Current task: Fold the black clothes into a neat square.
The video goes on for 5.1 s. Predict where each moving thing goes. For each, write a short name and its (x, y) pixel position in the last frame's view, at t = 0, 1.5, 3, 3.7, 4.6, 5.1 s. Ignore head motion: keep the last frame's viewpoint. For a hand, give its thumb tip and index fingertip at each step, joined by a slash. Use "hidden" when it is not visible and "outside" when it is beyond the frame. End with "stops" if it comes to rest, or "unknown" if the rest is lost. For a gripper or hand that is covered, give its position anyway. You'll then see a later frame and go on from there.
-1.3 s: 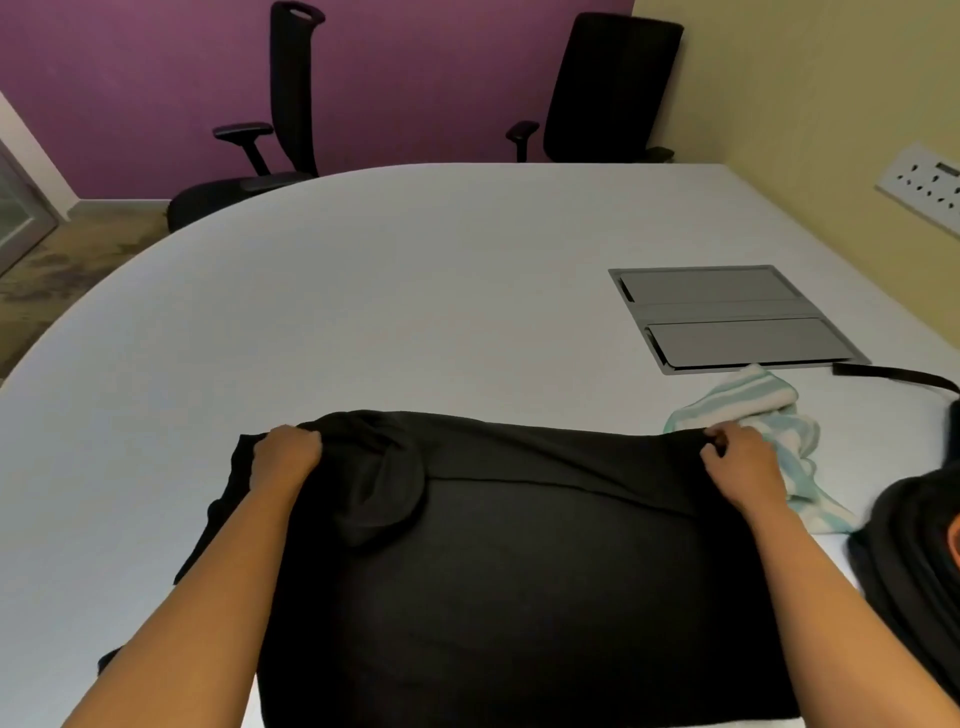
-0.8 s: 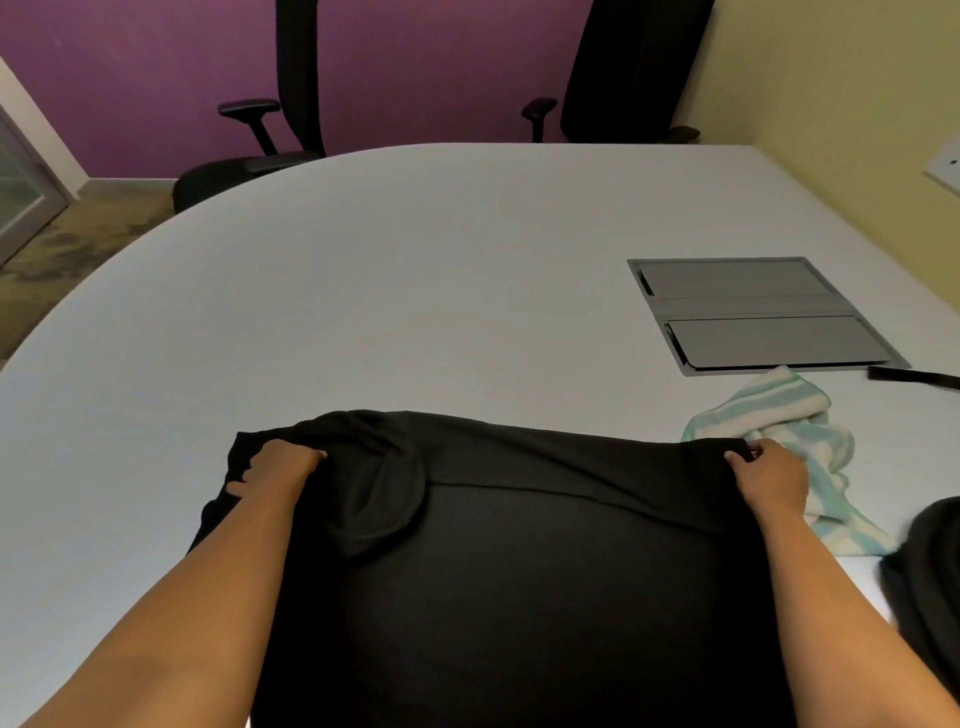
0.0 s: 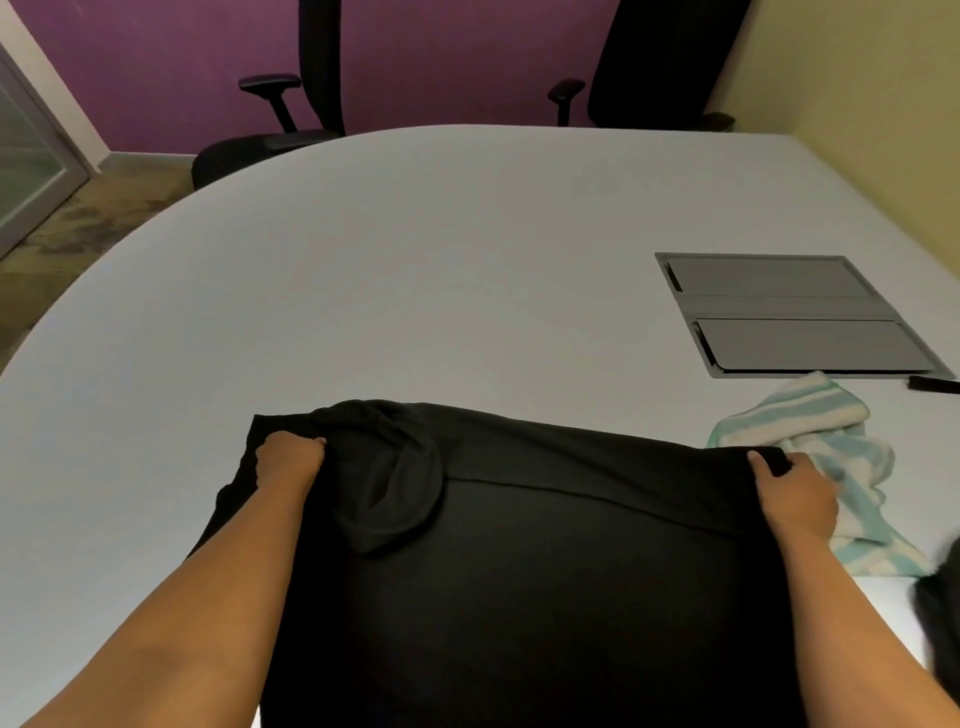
black long-sleeved turtleneck shirt: (525, 578) (471, 599) (476, 599) (475, 596) (490, 587) (495, 584)
left hand: (324, 440)/(292, 453) (331, 488)/(328, 525) (327, 406)/(314, 414) (276, 439)/(292, 441) (286, 411)/(289, 412) (329, 396)/(321, 406)
right hand: (756, 452)/(782, 464) (465, 497)/(445, 493) (437, 503)/(443, 456) (292, 657)/(282, 582) outside/(185, 692) (597, 441)/(610, 421)

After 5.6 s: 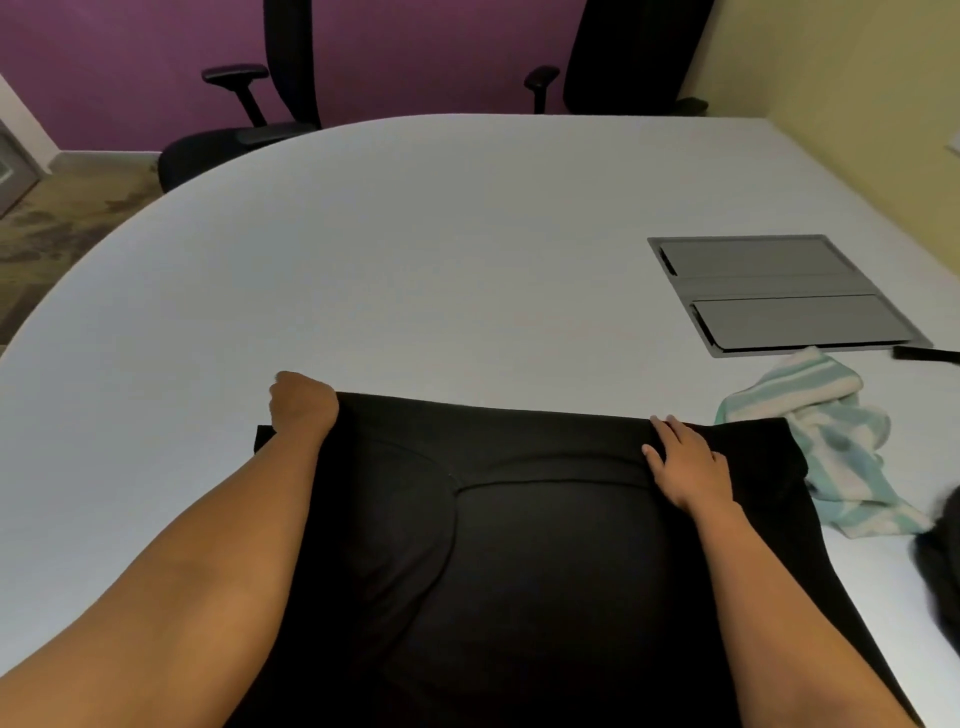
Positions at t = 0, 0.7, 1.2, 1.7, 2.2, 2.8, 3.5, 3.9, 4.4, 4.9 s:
black long-sleeved turtleneck shirt: (533, 570) (549, 570) (561, 571) (563, 570) (545, 578) (509, 607) (496, 627) (485, 680) (501, 635) (517, 607)
left hand: (311, 392)/(291, 388) (499, 451)/(486, 423) (506, 478)/(489, 433) (490, 477)/(475, 436) (436, 482)/(426, 448) (316, 602)/(295, 568) (289, 643)/(266, 646) (285, 588)/(299, 598) (440, 659)/(463, 613) (409, 545)/(426, 507)
right hand: (648, 443)/(659, 413) (795, 475)/(812, 494) (818, 460)/(835, 470) (766, 474)/(771, 439) (680, 496)/(691, 465) (406, 642)/(437, 589) outside/(285, 701) (379, 608)/(386, 601) (481, 589)/(475, 611) (619, 548)/(617, 530)

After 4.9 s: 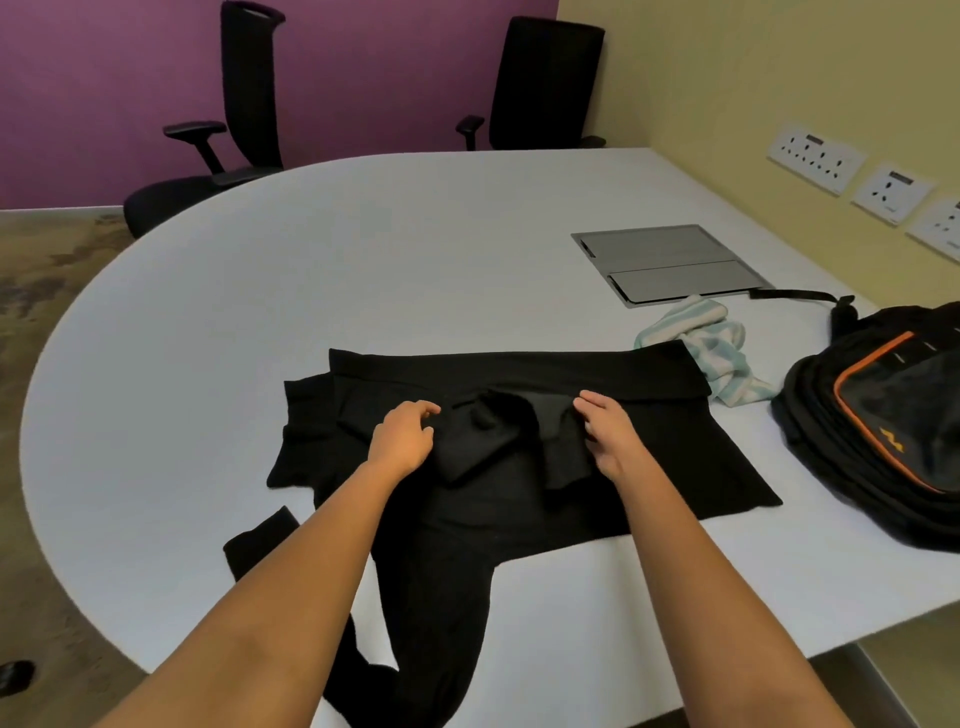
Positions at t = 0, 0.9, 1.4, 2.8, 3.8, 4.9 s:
black long-sleeved turtleneck shirt: (510, 458) (514, 449) (519, 437) (517, 454) (507, 458) (539, 451)
left hand: (429, 426)/(436, 403) (452, 423)/(434, 421) (457, 341)/(449, 348) (465, 382)/(451, 360) (447, 489)/(432, 457) (364, 521)/(337, 534)
right hand: (572, 402)/(570, 398) (624, 371)/(616, 367) (649, 322)/(649, 320) (591, 378)/(600, 355) (649, 490)/(662, 461) (755, 464)/(769, 471)

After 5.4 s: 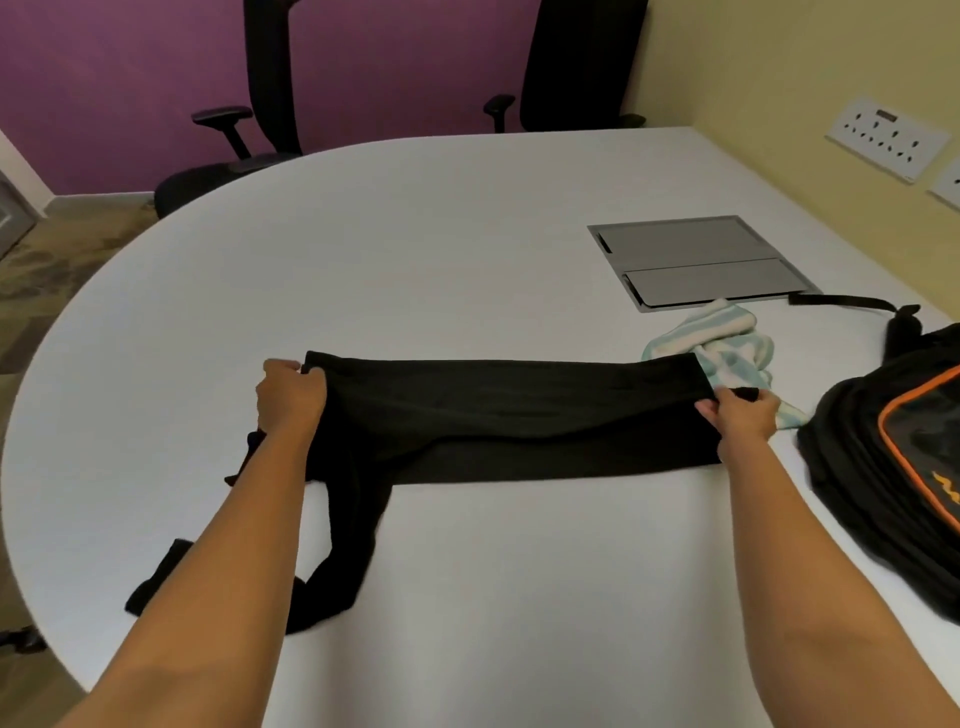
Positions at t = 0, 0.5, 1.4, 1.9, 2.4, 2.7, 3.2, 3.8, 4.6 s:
left hand: (310, 376)/(299, 375) (396, 425)/(381, 405) (412, 374)/(420, 353) (440, 443)/(436, 417) (336, 504)/(321, 504) (337, 431)/(350, 444) (412, 384)/(429, 385) (405, 435)/(403, 405) (404, 403)/(403, 387)
right hand: (723, 387)/(744, 384) (602, 441)/(621, 409) (713, 435)/(745, 427) (739, 451)/(752, 434) (589, 464)/(600, 440) (477, 454)/(474, 453) (426, 471)/(440, 448) (633, 447)/(612, 418) (648, 423)/(698, 428)

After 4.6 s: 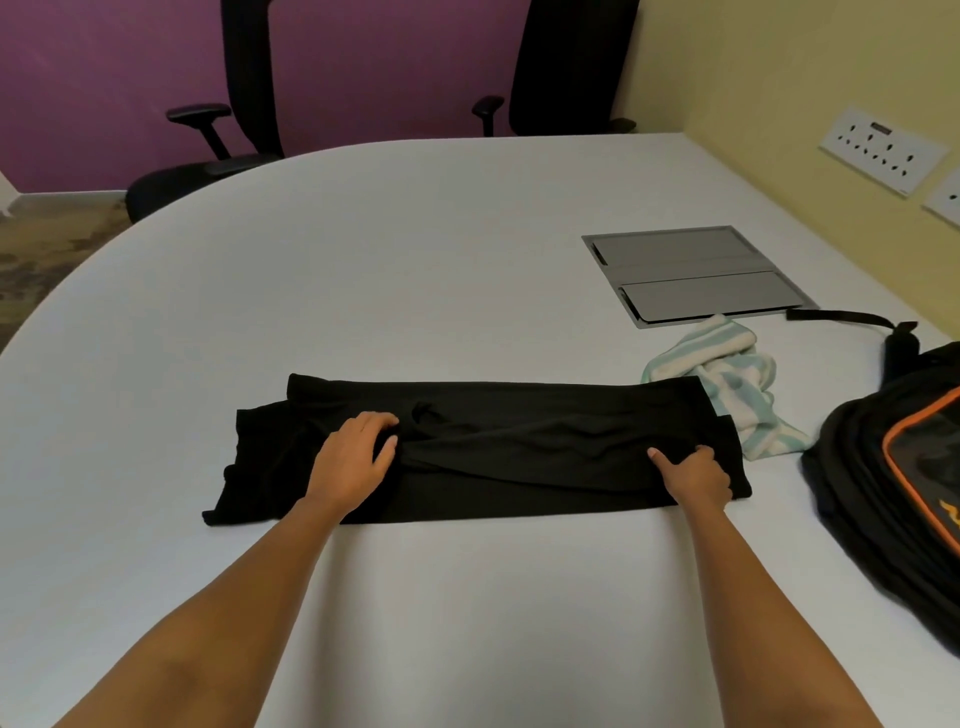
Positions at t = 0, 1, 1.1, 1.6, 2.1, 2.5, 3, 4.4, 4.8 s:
black long-sleeved turtleneck shirt: (492, 450) (488, 450) (486, 452) (486, 450) (488, 450) (489, 450) (489, 450) (459, 452) (462, 451)
left hand: (395, 434)/(394, 416) (401, 439)/(400, 411) (399, 454)/(398, 422) (385, 414)/(388, 410) (417, 485)/(409, 487) (461, 402)/(462, 378) (432, 397)/(432, 379) (286, 437)/(289, 421) (389, 391)/(383, 374)
right hand: (651, 450)/(702, 454) (695, 456)/(738, 440) (696, 459)/(735, 450) (732, 391)/(731, 380) (733, 476)/(739, 462) (660, 438)/(666, 416) (659, 412)/(662, 386) (572, 472)/(589, 447) (616, 440)/(629, 414)

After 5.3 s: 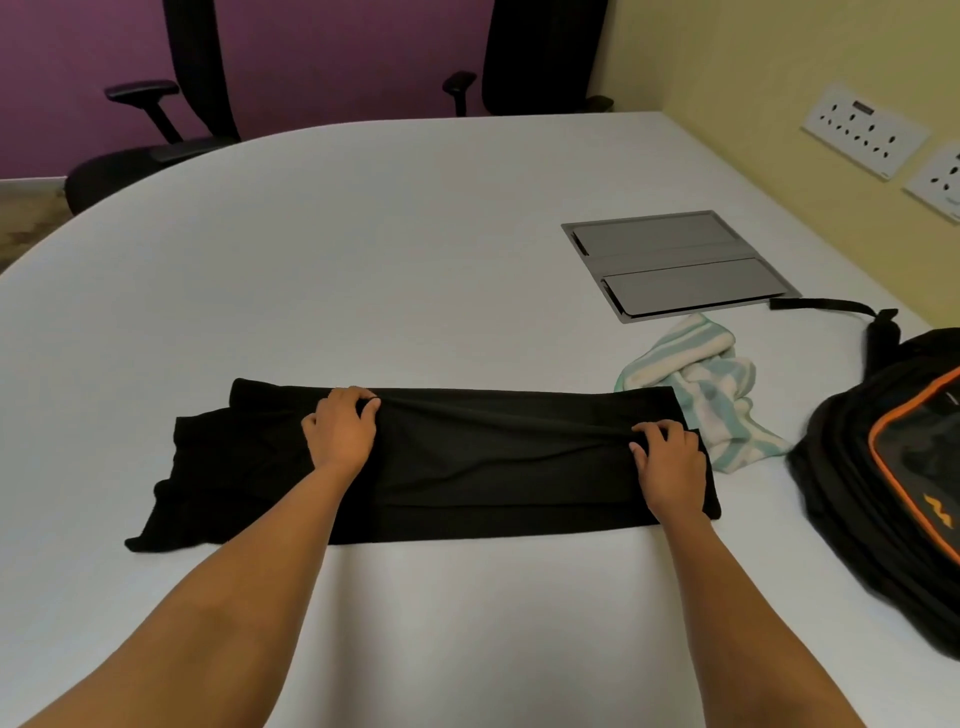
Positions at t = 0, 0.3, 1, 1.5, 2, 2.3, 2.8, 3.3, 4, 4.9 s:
black long-sleeved turtleneck shirt: (447, 465) (446, 465) (444, 464) (423, 464) (328, 466) (309, 468) (321, 465) (339, 471) (443, 469) (440, 466)
left hand: (369, 395)/(367, 394) (422, 432)/(416, 404) (434, 466)/(419, 424) (434, 461)/(423, 426) (328, 356)/(326, 367) (263, 350)/(251, 326) (300, 396)/(292, 375) (317, 413)/(298, 388) (406, 439)/(389, 414) (424, 389)/(417, 366)
right hand: (636, 443)/(645, 430) (642, 444)/(671, 423) (662, 443)/(722, 455) (611, 388)/(624, 383) (296, 423)/(305, 401) (245, 415)/(250, 402) (396, 407)/(413, 371) (416, 430)/(431, 407) (480, 446)/(517, 433) (474, 416)/(481, 397)

